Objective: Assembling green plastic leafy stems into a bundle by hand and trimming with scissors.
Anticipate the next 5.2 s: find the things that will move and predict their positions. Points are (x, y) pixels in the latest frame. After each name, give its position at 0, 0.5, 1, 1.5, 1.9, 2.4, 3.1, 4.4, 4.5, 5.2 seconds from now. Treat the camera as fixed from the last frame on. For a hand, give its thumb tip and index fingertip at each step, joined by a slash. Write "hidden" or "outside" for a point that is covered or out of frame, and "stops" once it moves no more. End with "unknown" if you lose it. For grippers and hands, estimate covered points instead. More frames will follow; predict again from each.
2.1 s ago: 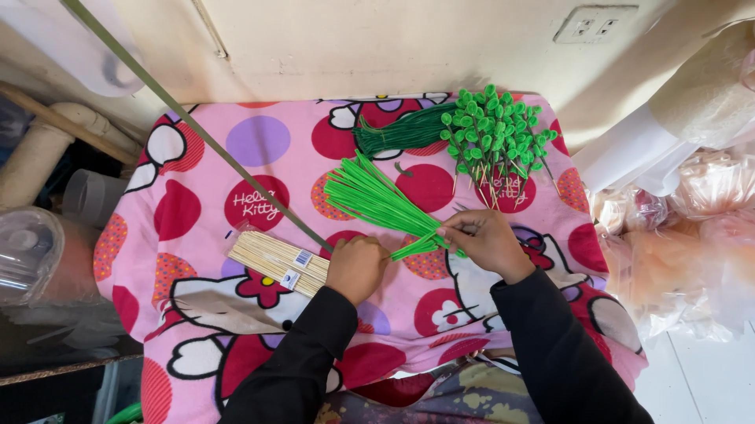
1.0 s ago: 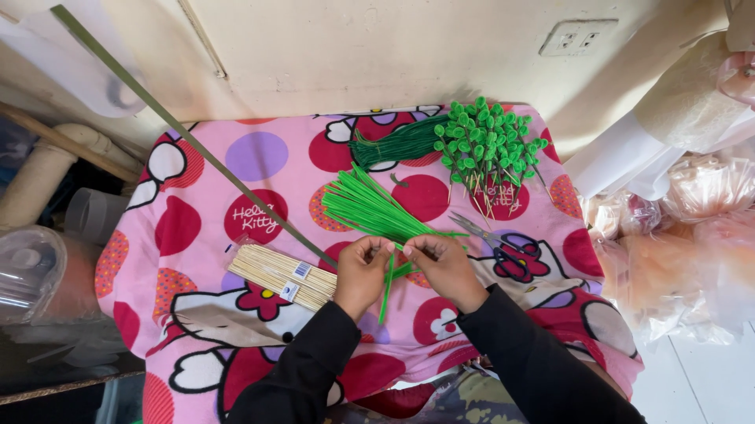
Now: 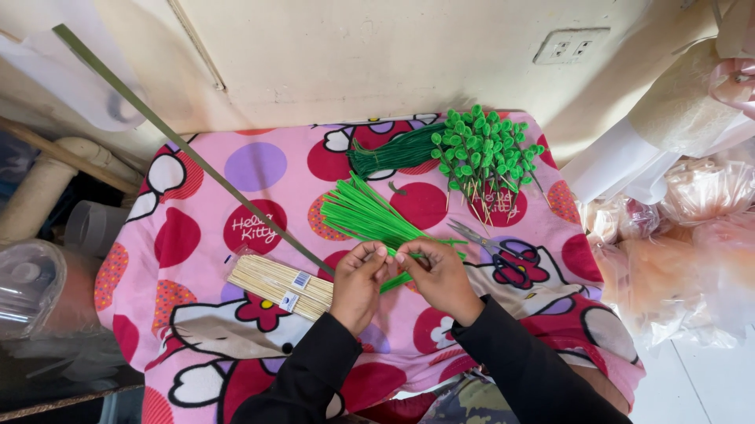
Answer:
single green pipe cleaner: (392, 252) (405, 276) (410, 273) (410, 272) (404, 274) (397, 285) (402, 275) (419, 286) (420, 286) (406, 264)
left hand: (384, 250)/(385, 248) (398, 272)/(402, 271) (406, 269)/(412, 270) (400, 274)/(404, 266) (397, 274)/(400, 275) (394, 287)/(397, 291) (400, 276)/(400, 284) (403, 299)/(403, 300) (406, 306)/(400, 310) (404, 274)/(399, 262)
right hand: (398, 258)/(396, 259) (412, 271)/(410, 272) (414, 270)/(413, 272) (417, 271)/(418, 273) (408, 273)/(405, 271) (401, 284)/(405, 283) (405, 278)/(399, 272) (408, 304)/(412, 312) (408, 312)/(421, 317) (402, 274)/(400, 270)

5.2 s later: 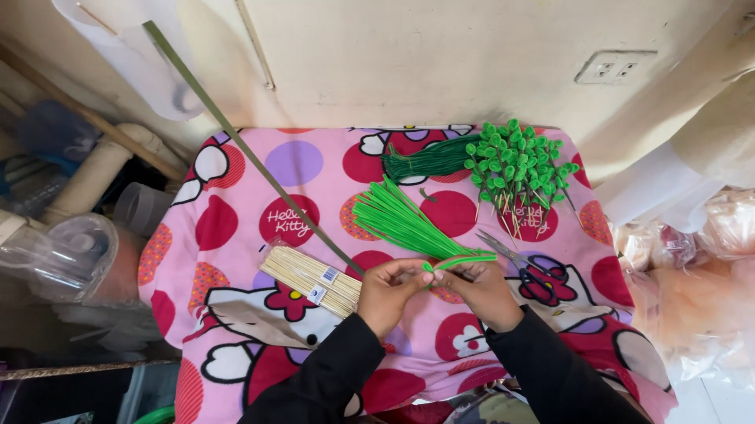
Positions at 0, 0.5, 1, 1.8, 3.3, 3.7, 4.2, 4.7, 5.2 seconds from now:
single green pipe cleaner: (436, 267) (437, 275) (443, 284) (449, 272) (436, 262) (435, 261) (434, 269) stops
left hand: (434, 277)/(429, 265) (428, 275)/(430, 274) (426, 294)/(428, 296) (436, 280)/(435, 279) (432, 267)/(433, 260) (437, 266)/(437, 256) (428, 274)/(429, 271) (414, 287)/(416, 284) (421, 281)/(426, 277)
right hand: (432, 277)/(430, 273) (430, 283)/(427, 278) (437, 293)/(434, 290) (439, 275)/(435, 277) (432, 264)/(429, 265) (429, 262)/(428, 262) (432, 273)/(431, 267) (426, 281)/(419, 276) (430, 274)/(424, 271)

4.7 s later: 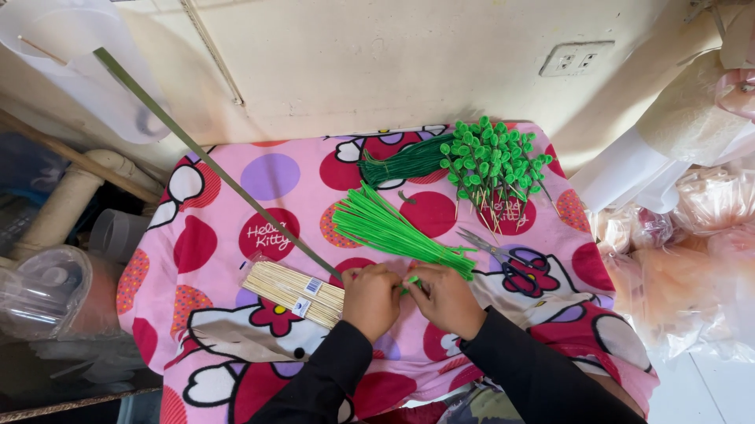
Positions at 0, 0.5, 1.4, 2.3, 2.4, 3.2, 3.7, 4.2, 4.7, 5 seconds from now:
left hand: (397, 291)/(400, 288) (404, 285)/(408, 281) (409, 299)/(413, 296) (404, 295)/(401, 297) (400, 291)/(400, 293) (399, 290)/(406, 290) (403, 290)/(407, 285) (402, 297)/(406, 298) stops
right hand: (408, 285)/(400, 281) (409, 278)/(403, 275) (417, 290)/(404, 285) (412, 291)/(415, 293) (416, 288)/(413, 289) (409, 289)/(410, 286) (408, 282)/(401, 271) (414, 293)/(420, 301) (410, 299)/(407, 302) (418, 291)/(412, 291)

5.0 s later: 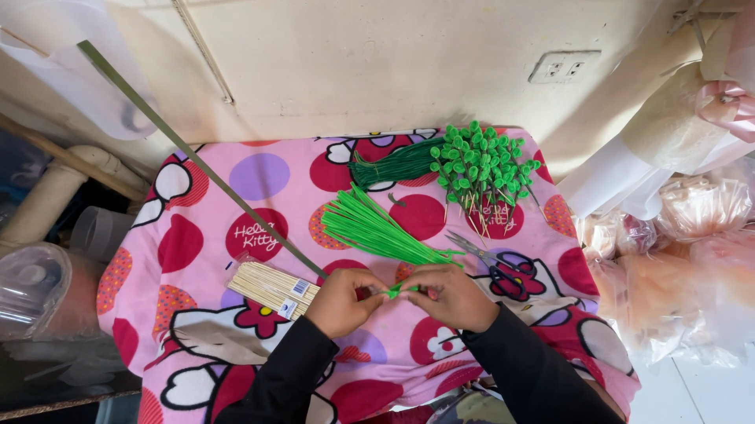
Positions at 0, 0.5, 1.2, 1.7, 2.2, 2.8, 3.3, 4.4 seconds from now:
single green pipe cleaner: (396, 290) (480, 263) hidden hidden hidden hidden hidden hidden
left hand: (385, 299)/(392, 297) (392, 299)/(393, 296) (388, 300)/(388, 298) (387, 301)/(388, 299) (377, 300)/(379, 297) (386, 293)/(388, 276) (385, 277)/(390, 275) (398, 287)/(400, 279)
right hand: (405, 295)/(398, 294) (471, 266)/(472, 269) (436, 278)/(438, 241) (437, 242)/(438, 210) (405, 287)/(405, 286) (408, 279)/(402, 277) (413, 263)/(413, 259) (402, 269)/(400, 268)

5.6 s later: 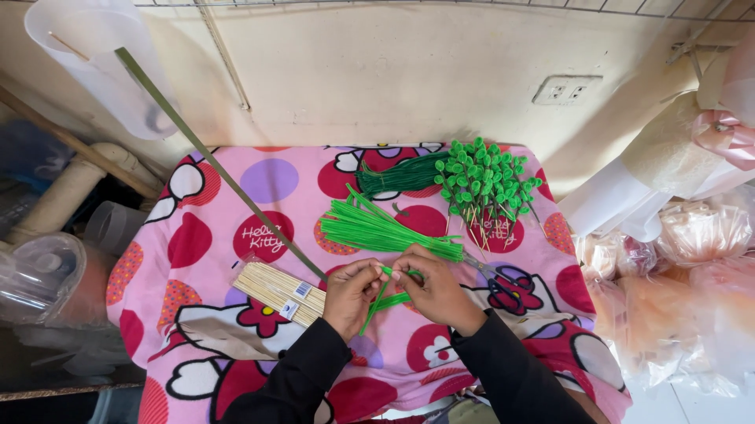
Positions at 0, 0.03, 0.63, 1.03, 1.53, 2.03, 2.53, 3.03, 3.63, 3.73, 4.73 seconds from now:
single green pipe cleaner: (386, 276) (386, 275) (402, 296) (409, 301) (400, 288) (397, 294) (396, 294) (395, 299) (408, 276) (408, 274) (396, 279)
left hand: (381, 269)/(383, 265) (382, 269)/(383, 265) (395, 300)/(402, 299) (393, 310)/(395, 313) (391, 290)/(397, 289) (386, 298)/(392, 295) (392, 294)/(396, 291) (390, 291)/(397, 288) (392, 295)/(397, 290) (393, 288)/(398, 283) (398, 289)/(395, 283)
right hand: (394, 275)/(393, 277) (394, 275)/(394, 277) (410, 300)/(411, 299) (404, 310)/(407, 310) (406, 289)/(402, 288) (400, 289)/(402, 287) (399, 290)/(395, 291) (399, 289)/(394, 294) (403, 294)/(402, 297) (404, 291)/(402, 293) (398, 291)/(397, 291)

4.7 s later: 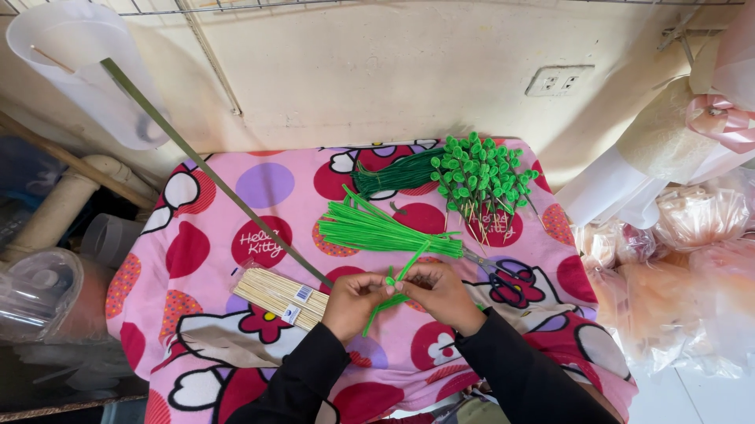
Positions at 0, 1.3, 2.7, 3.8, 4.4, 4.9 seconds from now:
single green pipe cleaner: (395, 279) (408, 298) (402, 279) (400, 292) (403, 275) (396, 292)
left hand: (398, 289)/(395, 283) (388, 310)/(389, 314) (394, 285)/(394, 275) (386, 295)/(388, 291) (398, 290)/(396, 288) (390, 306)/(394, 302)
right hand: (398, 291)/(398, 291) (399, 307)/(397, 309) (401, 282)/(395, 282) (397, 295)/(400, 299) (402, 281)/(404, 289) (398, 293)/(403, 300)

